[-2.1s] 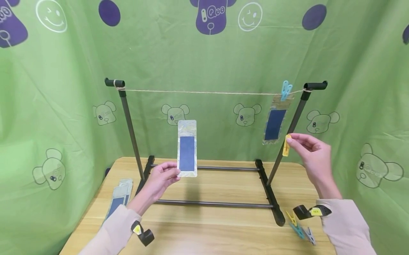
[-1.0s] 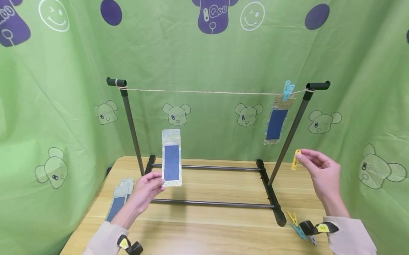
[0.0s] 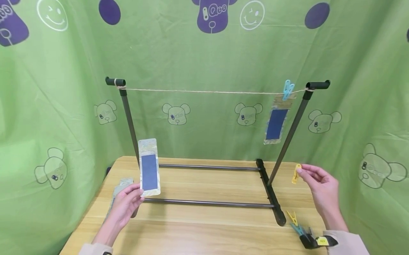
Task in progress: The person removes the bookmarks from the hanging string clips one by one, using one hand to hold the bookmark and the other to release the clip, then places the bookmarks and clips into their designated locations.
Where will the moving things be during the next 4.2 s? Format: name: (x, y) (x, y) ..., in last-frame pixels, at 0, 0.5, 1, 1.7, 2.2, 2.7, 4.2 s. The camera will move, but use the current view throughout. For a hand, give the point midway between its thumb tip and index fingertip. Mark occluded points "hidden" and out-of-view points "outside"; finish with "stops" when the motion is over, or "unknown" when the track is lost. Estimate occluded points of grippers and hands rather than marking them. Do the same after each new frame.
blue bookmark in clear sleeve: (149, 168) (140, 172) (133, 176) (125, 184) (122, 188) (120, 190) (117, 199)
yellow clothespin: (297, 174) (300, 180) (304, 188) (306, 194) (306, 198) (308, 203) (312, 218)
left hand: (154, 187) (145, 191) (137, 194) (128, 201) (124, 203) (122, 205) (118, 213)
right hand: (307, 168) (311, 174) (315, 180) (316, 186) (315, 190) (316, 194) (320, 207)

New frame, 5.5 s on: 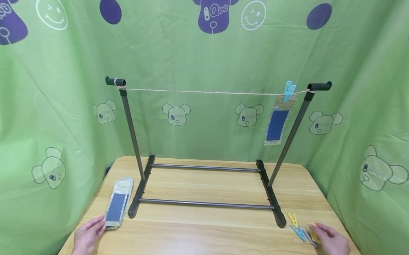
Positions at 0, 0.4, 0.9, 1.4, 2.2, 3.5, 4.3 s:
left hand: (117, 217) (117, 217) (118, 218) (118, 218) (118, 218) (113, 209) (120, 199)
right hand: (321, 222) (321, 223) (319, 226) (318, 227) (319, 226) (325, 217) (325, 211)

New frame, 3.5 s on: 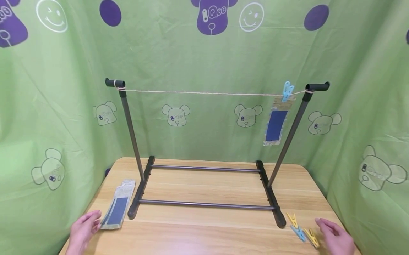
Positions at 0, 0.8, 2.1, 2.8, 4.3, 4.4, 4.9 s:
left hand: (113, 210) (120, 200) (138, 186) (146, 181) (166, 174) (167, 174) (174, 170)
right hand: (325, 217) (325, 211) (322, 193) (324, 186) (317, 168) (317, 166) (315, 161)

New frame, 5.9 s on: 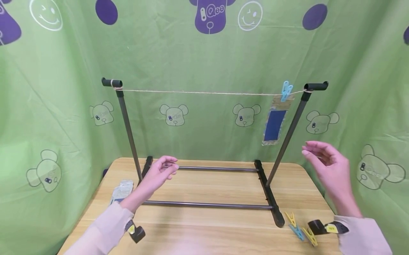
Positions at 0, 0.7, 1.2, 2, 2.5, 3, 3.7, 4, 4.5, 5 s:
left hand: (188, 163) (199, 159) (206, 156) (218, 153) (223, 147) (228, 144) (237, 141) (242, 141) (246, 140) (252, 140)
right hand: (314, 148) (313, 138) (314, 131) (311, 121) (311, 115) (310, 110) (310, 102) (309, 101) (307, 96) (305, 93)

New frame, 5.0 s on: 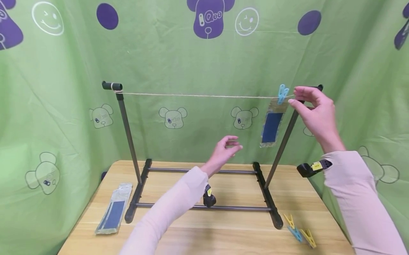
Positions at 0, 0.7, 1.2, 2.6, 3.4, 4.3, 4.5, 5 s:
blue bookmark in clear sleeve: (272, 124) (272, 124) (272, 124) (272, 124) (274, 128) (278, 131) stops
left hand: (250, 142) (259, 144) (263, 146) (269, 147) (272, 150) (277, 154) stops
right hand: (301, 95) (298, 92) (296, 90) (293, 88) stops

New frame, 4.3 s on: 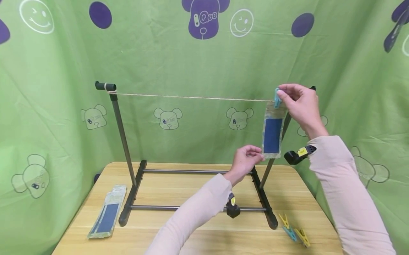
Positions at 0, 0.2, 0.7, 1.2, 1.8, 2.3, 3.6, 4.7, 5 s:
blue bookmark in clear sleeve: (273, 132) (272, 132) (272, 131) (269, 127) (266, 125) (265, 127) (260, 131) (249, 134) (245, 136)
light blue clothespin: (277, 98) (277, 98) (278, 96) (278, 92) (279, 88) (282, 87) (289, 94) (289, 105) (291, 109)
left hand: (272, 154) (270, 154) (269, 153) (267, 149) (264, 148) (262, 149) (257, 153) (247, 155) (244, 156)
right hand: (287, 90) (287, 91) (288, 89) (290, 85) (293, 82) (294, 82) (303, 89) (303, 96) (305, 99)

